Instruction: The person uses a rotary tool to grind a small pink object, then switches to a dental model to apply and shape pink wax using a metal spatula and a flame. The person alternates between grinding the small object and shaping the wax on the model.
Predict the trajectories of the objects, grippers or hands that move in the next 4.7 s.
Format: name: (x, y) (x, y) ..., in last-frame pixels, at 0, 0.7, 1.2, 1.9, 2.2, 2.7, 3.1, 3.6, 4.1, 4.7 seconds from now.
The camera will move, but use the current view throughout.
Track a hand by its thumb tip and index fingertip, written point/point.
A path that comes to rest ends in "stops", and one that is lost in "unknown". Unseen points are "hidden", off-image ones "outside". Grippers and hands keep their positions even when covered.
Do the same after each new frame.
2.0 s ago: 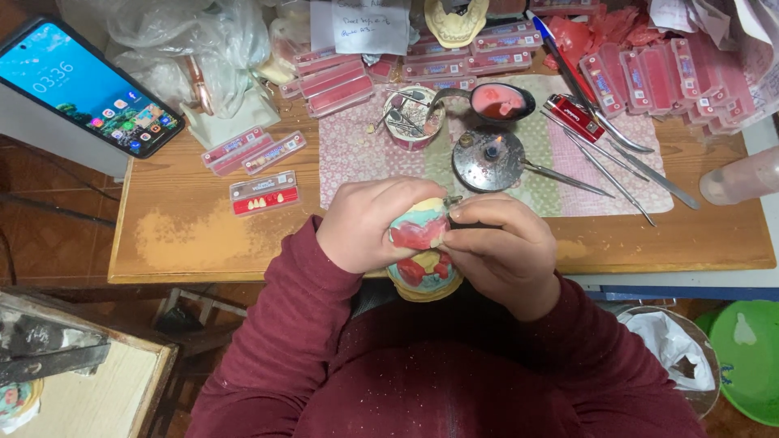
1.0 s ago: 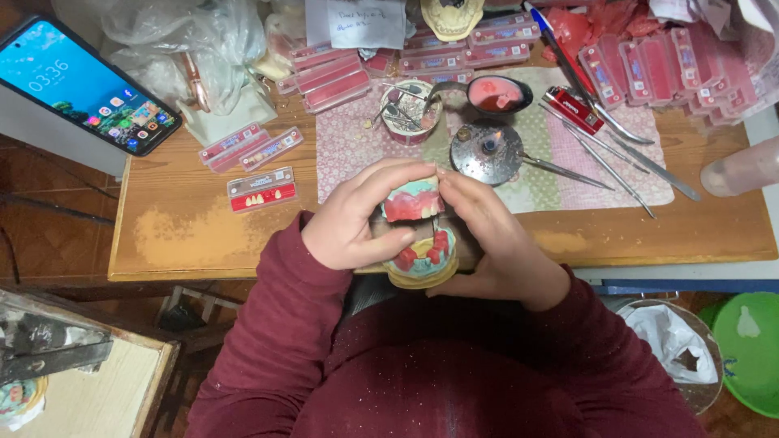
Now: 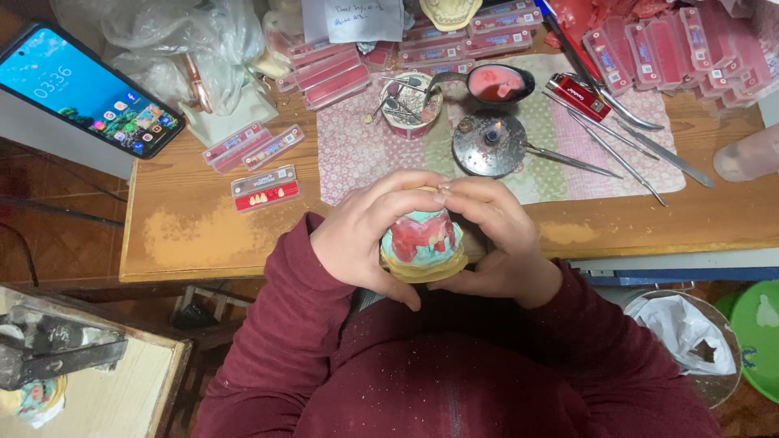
left hand: (416, 308)/(439, 196) (412, 315)/(436, 201) (404, 305)/(432, 196) (420, 251)/(430, 194) stops
right hand: (429, 279)/(444, 197) (428, 279)/(450, 259) (431, 283)/(447, 267) (440, 253)/(455, 235) (433, 245)/(440, 233) (435, 239)/(446, 228) (435, 239)/(446, 228) (434, 240)/(447, 228) (441, 242)/(448, 223) (451, 232)/(443, 215)

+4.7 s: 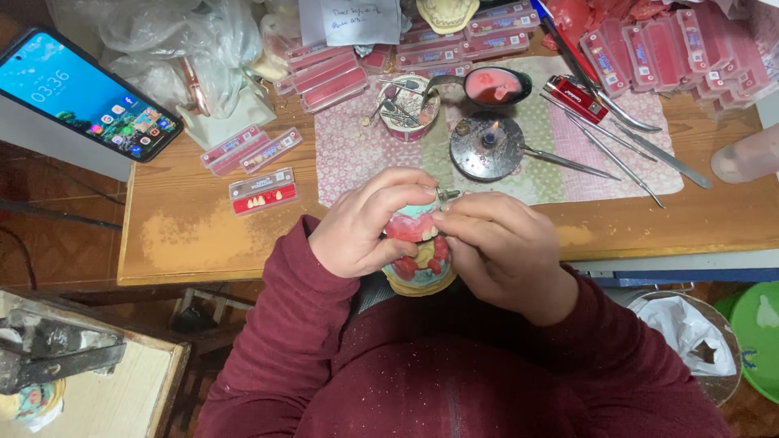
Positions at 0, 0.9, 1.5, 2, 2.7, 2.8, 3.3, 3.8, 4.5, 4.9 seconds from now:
dental model on hinged articulator: (417, 242) (413, 218) (410, 213) (420, 220) (422, 218) (424, 218) (424, 220) (425, 221) (422, 221) (409, 216)
metal wax spatula: (568, 163) (587, 162) (561, 155) (560, 155) (563, 156) (564, 157) (564, 157) (566, 158) (559, 162) (488, 228)
left hand: (421, 252)/(426, 193) (415, 211)/(399, 138) (411, 193)/(406, 155) (411, 197)/(402, 159) (412, 200)/(404, 157) stops
right hand: (450, 234)/(442, 218) (582, 159)/(589, 138) (567, 143)/(546, 143) (566, 143)/(553, 143) (569, 146)/(546, 143) (569, 146)/(547, 143) (567, 146)/(550, 143) (566, 146)/(551, 142) (552, 157)/(528, 140) (429, 214)/(458, 217)

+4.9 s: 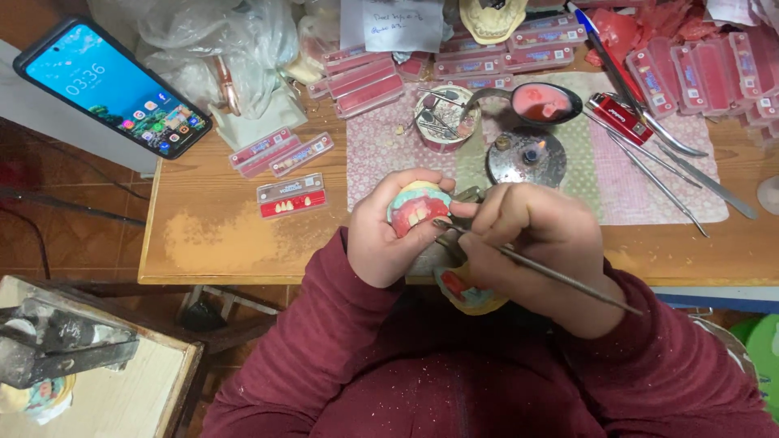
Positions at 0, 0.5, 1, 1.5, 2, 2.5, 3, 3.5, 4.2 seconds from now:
metal wax spatula: (536, 265) (516, 272) (504, 280) (504, 280) (517, 244) (507, 268) (498, 277) stops
right hand: (465, 240)/(497, 247) (450, 245)/(483, 252) (440, 247)/(472, 250) (438, 242)/(470, 248) (445, 218)/(476, 227) (443, 234)/(474, 242) (435, 239)/(472, 251) stops

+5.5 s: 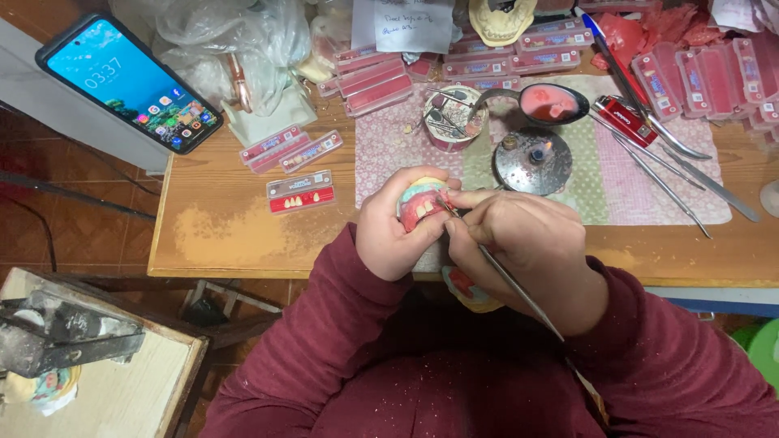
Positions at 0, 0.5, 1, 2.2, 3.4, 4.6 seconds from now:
dental model on hinged articulator: (442, 232) (458, 243) (456, 243) (456, 237) (476, 238) (476, 242)
metal wax spatula: (500, 269) (549, 213) (500, 207) (669, 91) (610, 184) (617, 184)
left hand: (445, 216)/(443, 175) (452, 219)/(442, 178) (452, 221)/(442, 179) (446, 218)/(440, 179) (461, 221)/(453, 176) (460, 225)/(453, 181)
right hand: (444, 227)/(480, 237) (485, 189)/(499, 176) (449, 204)/(489, 201) (614, 63)/(648, 73) (612, 172)/(591, 166) (624, 171)/(602, 169)

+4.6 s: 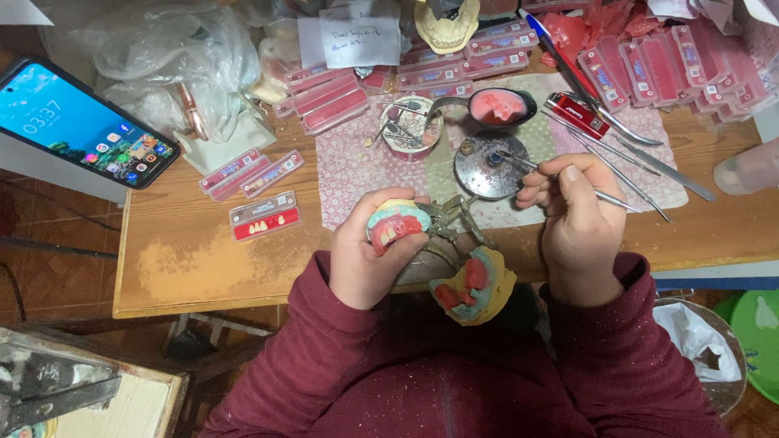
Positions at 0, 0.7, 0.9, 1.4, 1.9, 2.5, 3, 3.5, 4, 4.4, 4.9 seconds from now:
dental model on hinged articulator: (439, 253) (445, 247) (438, 246) (421, 233) stops
metal wax spatula: (568, 181) (563, 182) (533, 207) (437, 286) (414, 259) (416, 258) (410, 259) (415, 260) (411, 261) (410, 261) (412, 254)
right hand: (574, 168)/(553, 169) (574, 169)/(543, 165) (510, 252)/(490, 221) (429, 295)/(417, 261) (433, 294)/(415, 263) (437, 296)/(414, 263) (432, 307)/(417, 267) (436, 305)/(417, 268) (435, 307)/(416, 268) (435, 306)/(414, 267) (437, 295)/(414, 260)

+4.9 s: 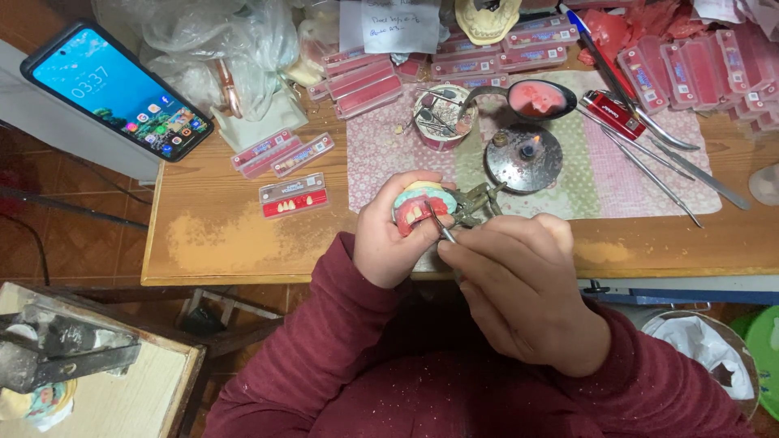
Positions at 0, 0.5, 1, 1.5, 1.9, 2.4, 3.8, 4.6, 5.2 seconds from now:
dental model on hinged articulator: (443, 218) (443, 218) (447, 230) (421, 222) (421, 215) stops
metal wax spatula: (448, 237) (448, 237) (552, 189) (654, 143) (668, 138) (581, 177) (575, 193) stops
left hand: (446, 221)/(438, 179) (445, 221)/(439, 179) (443, 219)/(437, 177) (435, 197)/(428, 155) (445, 198)/(443, 154) (443, 210)/(439, 146) (227, 237)/(207, 218) (285, 214)/(285, 209) (250, 253)/(244, 250)
right hand: (466, 282)/(449, 244) (466, 283)/(447, 245) (495, 262)/(473, 231) (644, 140)/(621, 123) (655, 146)/(632, 134) (596, 185)/(597, 176) (492, 355)/(469, 331) (270, 282)/(290, 248) (281, 299)/(284, 275)

